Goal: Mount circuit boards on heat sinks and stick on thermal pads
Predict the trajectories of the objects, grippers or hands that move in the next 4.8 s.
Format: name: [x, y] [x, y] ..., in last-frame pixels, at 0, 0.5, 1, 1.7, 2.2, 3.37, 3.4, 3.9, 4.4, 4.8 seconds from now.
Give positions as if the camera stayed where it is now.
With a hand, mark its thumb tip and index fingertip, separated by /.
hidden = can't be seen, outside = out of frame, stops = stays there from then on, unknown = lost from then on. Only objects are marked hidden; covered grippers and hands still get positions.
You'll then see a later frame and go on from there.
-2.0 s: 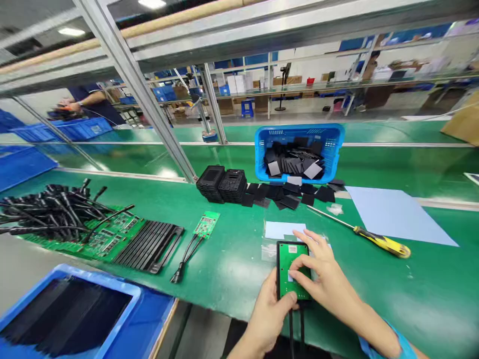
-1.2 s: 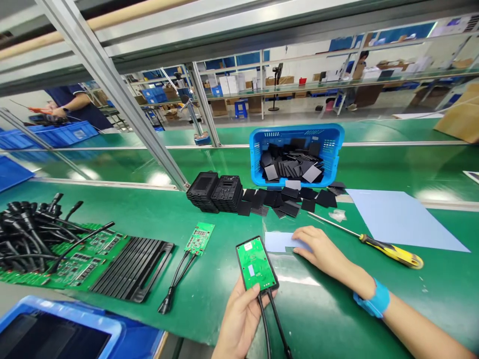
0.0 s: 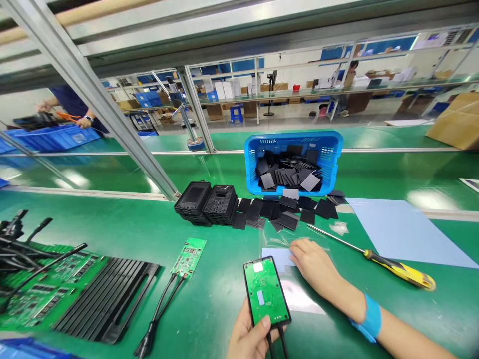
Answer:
green circuit board with cables on black heat sink: [266, 292] [265, 291] [266, 291] [271, 297] [271, 297] [272, 306] [272, 306] [263, 300] [258, 285] [260, 285]
small light blue thermal pad: [261, 297] [261, 297] [261, 298] [266, 302] [267, 302] [268, 316] [268, 317] [257, 307] [254, 292] [256, 291]
large light blue thermal pad: hidden [296, 255] [300, 259] [288, 316] [286, 312] [287, 322] [287, 323] [276, 311] [271, 292] [273, 293]
left hand: [270, 314]/[265, 291] [271, 314]/[265, 288] [274, 316]/[268, 287] [279, 322]/[273, 291] [279, 322]/[273, 289] [292, 332]/[276, 298] [292, 333]/[276, 297] [279, 320]/[265, 295] [259, 299]/[254, 280] [263, 299]/[255, 278]
right hand: [292, 254]/[288, 256] [294, 253]/[291, 256] [301, 252]/[306, 260] [286, 306]/[290, 314] [284, 299]/[286, 306] [291, 313]/[294, 309] [292, 313]/[294, 307] [325, 257]/[321, 258] [338, 260]/[331, 261] [334, 266]/[334, 273]

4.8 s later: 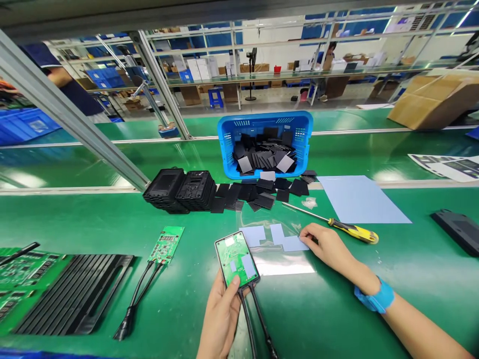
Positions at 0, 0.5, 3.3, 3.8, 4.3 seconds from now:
green circuit board with cables on black heat sink: [237, 260] [262, 277] [263, 318] [262, 335] [279, 305]
black cover plate: hidden hidden hidden [274, 331] [282, 300]
small light blue thermal pad: [233, 265] [258, 283] hidden hidden hidden
large light blue thermal pad: [249, 265] [276, 289] hidden hidden hidden
left hand: [238, 271]/[232, 255] [261, 292]/[257, 264] [254, 330]/[253, 270] outside/[253, 284] [271, 358]/[262, 286]
right hand: [303, 236]/[303, 242] [285, 261]/[285, 271] unknown

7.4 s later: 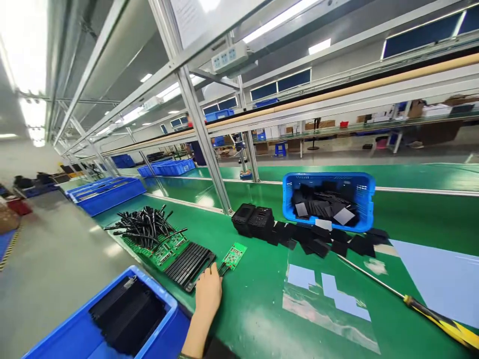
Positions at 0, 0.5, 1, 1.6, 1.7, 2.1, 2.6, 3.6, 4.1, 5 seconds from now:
green circuit board with cables: [234, 255] [285, 275] [462, 343] [328, 353] [325, 352] [318, 352] stops
black heat sink plate: hidden hidden [261, 233] [323, 355] [321, 354] [316, 355] [315, 356] [315, 357] [314, 353] [314, 358]
left hand: [217, 275]/[220, 263] [267, 262]/[273, 242] [262, 251]/[268, 248] outside/[342, 343] outside/[341, 339] outside/[336, 343] outside/[332, 344] outside/[333, 347] outside outside

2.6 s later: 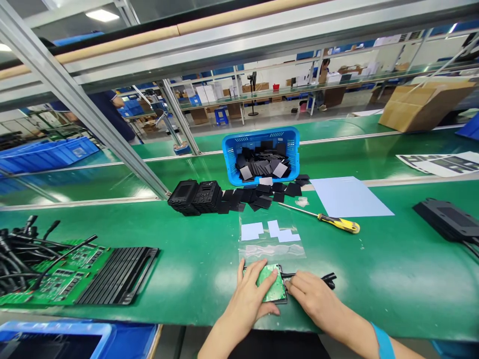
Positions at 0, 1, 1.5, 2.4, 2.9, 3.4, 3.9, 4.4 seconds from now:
yellow and black screwdriver: [325, 218] [325, 218] [325, 218] [325, 218] [322, 218] [284, 258] [266, 266] [249, 297]
left hand: [277, 312]/[277, 272] [279, 312]/[278, 273] [275, 301]/[279, 281] [280, 315]/[279, 288] [288, 309]/[280, 285] [275, 299]/[280, 287] [278, 299]/[283, 285] [285, 293]/[288, 272]
right hand: [289, 289]/[287, 292] [286, 283]/[289, 288] [288, 288]/[282, 289] [289, 285]/[288, 295] [322, 220]/[326, 222] [274, 257]/[278, 261] [246, 262]/[248, 266] [243, 295]/[244, 303]

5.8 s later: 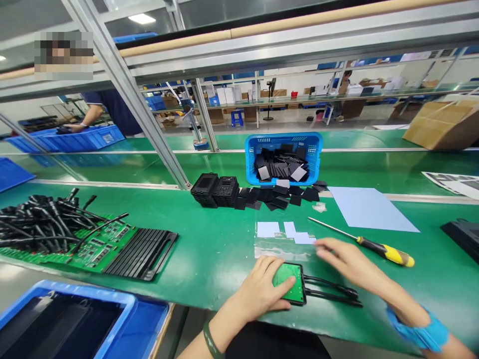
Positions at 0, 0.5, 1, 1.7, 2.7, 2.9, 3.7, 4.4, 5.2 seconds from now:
green circuit board with cables: [284, 282] [264, 255] [276, 257] [276, 254] [282, 255] [282, 255] [278, 254] [255, 253] [246, 269]
black heat sink plate: [284, 284] [262, 256] [276, 259] [277, 255] [283, 257] [283, 256] [278, 256] [258, 254] [248, 269]
small light blue thermal pad: hidden hidden hidden [306, 232] [291, 248] [290, 247] [284, 245] [251, 244] [249, 246]
left hand: [293, 306]/[294, 279] [229, 265]/[218, 247] [279, 268]/[282, 265] [279, 260]/[279, 251] [284, 262]/[278, 243] [285, 262]/[279, 243] [280, 260]/[279, 248] [258, 263]/[256, 253] [245, 272]/[248, 260]
right hand: [324, 251]/[317, 247] [277, 259]/[269, 260] [285, 266]/[291, 274] [304, 236]/[304, 244] [292, 242]/[294, 248] [292, 242]/[293, 248] [305, 227]/[301, 230] [294, 234]/[291, 234] [280, 231]/[279, 227]

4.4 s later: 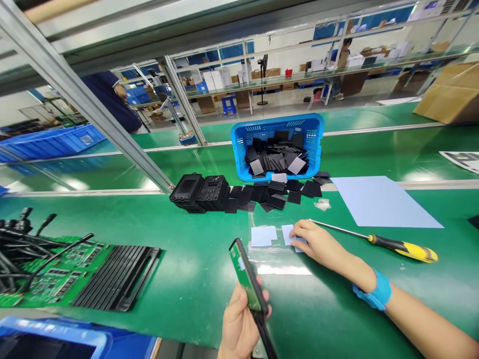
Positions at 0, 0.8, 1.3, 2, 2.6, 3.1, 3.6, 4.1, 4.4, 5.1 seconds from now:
green circuit board with cables: [246, 274] [236, 299] [243, 283] [268, 269] [272, 271] stops
black heat sink plate: [251, 276] [237, 299] [247, 283] [268, 271] [272, 274] stops
small light blue thermal pad: [242, 263] [240, 265] [238, 267] [275, 257] [281, 261] stops
large light blue thermal pad: hidden [279, 234] [273, 231] [286, 270] [289, 291] [286, 284] [285, 283] [285, 281] [285, 285] [286, 287]
left hand: [249, 290]/[248, 274] [233, 305]/[238, 284] [244, 292]/[243, 274] [271, 279]/[271, 262] [276, 282]/[274, 257] [276, 282]/[272, 255] [276, 281]/[273, 255] stops
right hand: [294, 241]/[291, 241] [278, 236]/[277, 232] [276, 228]/[278, 235] [287, 261]/[293, 269] [284, 280]/[286, 288] [283, 275]/[285, 282] [285, 272]/[288, 268] [284, 271]/[284, 272] [285, 274]/[291, 282] [285, 277]/[291, 283]

